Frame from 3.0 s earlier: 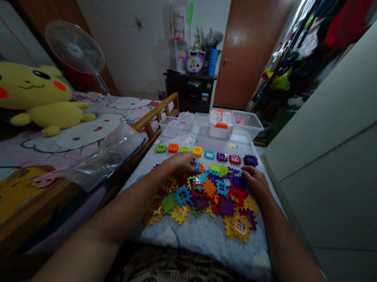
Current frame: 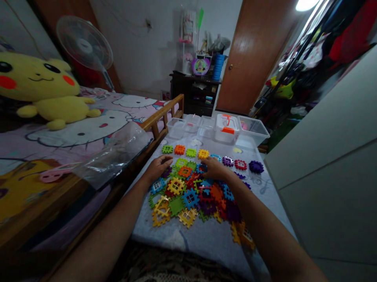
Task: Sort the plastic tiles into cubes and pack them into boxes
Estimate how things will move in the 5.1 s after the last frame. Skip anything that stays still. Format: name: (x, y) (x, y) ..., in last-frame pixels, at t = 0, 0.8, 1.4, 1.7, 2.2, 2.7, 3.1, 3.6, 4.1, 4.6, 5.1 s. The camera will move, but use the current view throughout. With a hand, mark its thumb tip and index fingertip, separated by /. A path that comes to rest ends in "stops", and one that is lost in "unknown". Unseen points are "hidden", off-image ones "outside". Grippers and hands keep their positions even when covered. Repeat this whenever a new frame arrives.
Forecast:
light blue tile: (202, 168) (214, 152) (214, 157) stops
dark indigo solid tile: (244, 187) (244, 187) (244, 187) (244, 187) (244, 187) (244, 187) (244, 187) (244, 187) (244, 186) (252, 181) (254, 184)
right hand: (203, 175)/(201, 166) (214, 160)/(214, 151) (217, 163)/(215, 155) (219, 160)/(218, 148) (256, 176)/(254, 174) (232, 179)/(227, 171) (231, 180)/(229, 179) (253, 179)/(248, 177) (246, 194)/(244, 183) (256, 182)/(251, 184) (253, 190)/(251, 179)

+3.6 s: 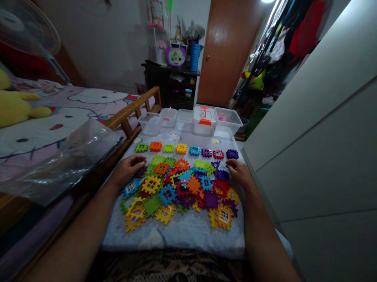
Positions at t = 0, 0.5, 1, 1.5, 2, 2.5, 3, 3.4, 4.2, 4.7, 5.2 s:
dark indigo solid tile: (222, 175) (221, 174) (228, 169) (230, 171) (232, 167) (233, 152) stops
red solid tile: (222, 186) (222, 186) (222, 186) (222, 186) (222, 186) (222, 186) (222, 186) (222, 186) (223, 177) (225, 172) (226, 173)
right hand: (229, 166)/(225, 165) (224, 182)/(222, 171) (231, 169)/(227, 171) (230, 176)/(228, 167) (232, 174)/(231, 163) (234, 157)/(234, 149) (234, 158)/(232, 150) (233, 158)/(233, 149) (223, 179)/(222, 176) (226, 170)/(227, 162) (224, 196)/(220, 185)

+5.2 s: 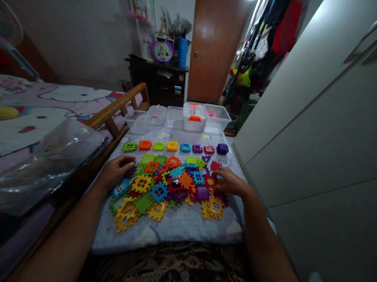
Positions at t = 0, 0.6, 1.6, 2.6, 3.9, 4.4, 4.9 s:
red solid tile: (216, 166) (216, 166) (217, 167) (216, 166) (209, 149) (209, 149) hidden
red frame tile: (211, 181) (217, 167) (218, 165) (217, 165) (209, 147) stops
right hand: (215, 189)/(211, 178) (223, 163)/(223, 173) (216, 170)/(219, 162) (213, 171)/(215, 163) (209, 153)/(208, 144) (220, 167)/(218, 160) (212, 209)/(213, 177)

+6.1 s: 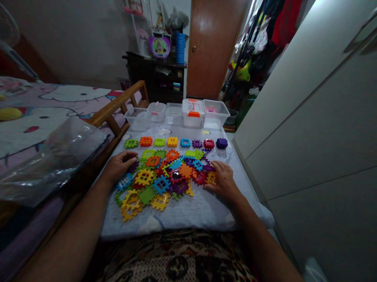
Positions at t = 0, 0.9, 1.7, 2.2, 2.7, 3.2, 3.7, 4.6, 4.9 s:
yellow tile with white window: (211, 179) (213, 177) (212, 178) (213, 178) (211, 185) (212, 184) (222, 170) (205, 151) (175, 140)
right hand: (203, 185)/(209, 162) (218, 179)/(215, 172) (217, 171)/(214, 169) (213, 181)/(212, 173) (208, 192)/(210, 189) (210, 191)/(209, 177) (219, 174)/(219, 165) (201, 156)/(202, 146) (175, 147)/(178, 138)

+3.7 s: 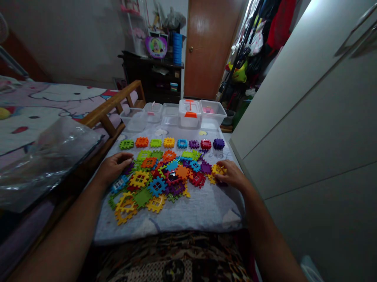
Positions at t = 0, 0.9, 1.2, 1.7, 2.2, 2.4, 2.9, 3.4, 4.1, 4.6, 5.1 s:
yellow tile with white window: (219, 171) (201, 151) (172, 141) (168, 141) stops
right hand: (216, 174)/(216, 166) (198, 157)/(199, 147) (172, 148)/(174, 138) (165, 147)/(168, 138) (181, 140)/(181, 129) (208, 148)/(207, 144) (219, 167)/(220, 164) (218, 156)/(217, 155) (204, 174)/(200, 167) (204, 174)/(202, 172) (206, 164)/(201, 162)

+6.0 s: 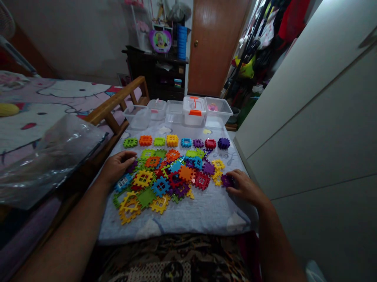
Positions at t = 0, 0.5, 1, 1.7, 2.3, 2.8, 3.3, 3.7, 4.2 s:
purple window tile: (227, 181) (228, 176) (226, 169) (209, 168) (208, 167) (208, 168) (210, 163) (199, 141) (198, 141)
right hand: (228, 188)/(224, 178) (231, 172)/(229, 169) (224, 176)/(224, 166) (209, 174)/(209, 164) (209, 175)/(209, 165) (209, 174)/(207, 164) (210, 169)/(208, 159) (199, 145)/(199, 136) (199, 147)/(198, 138)

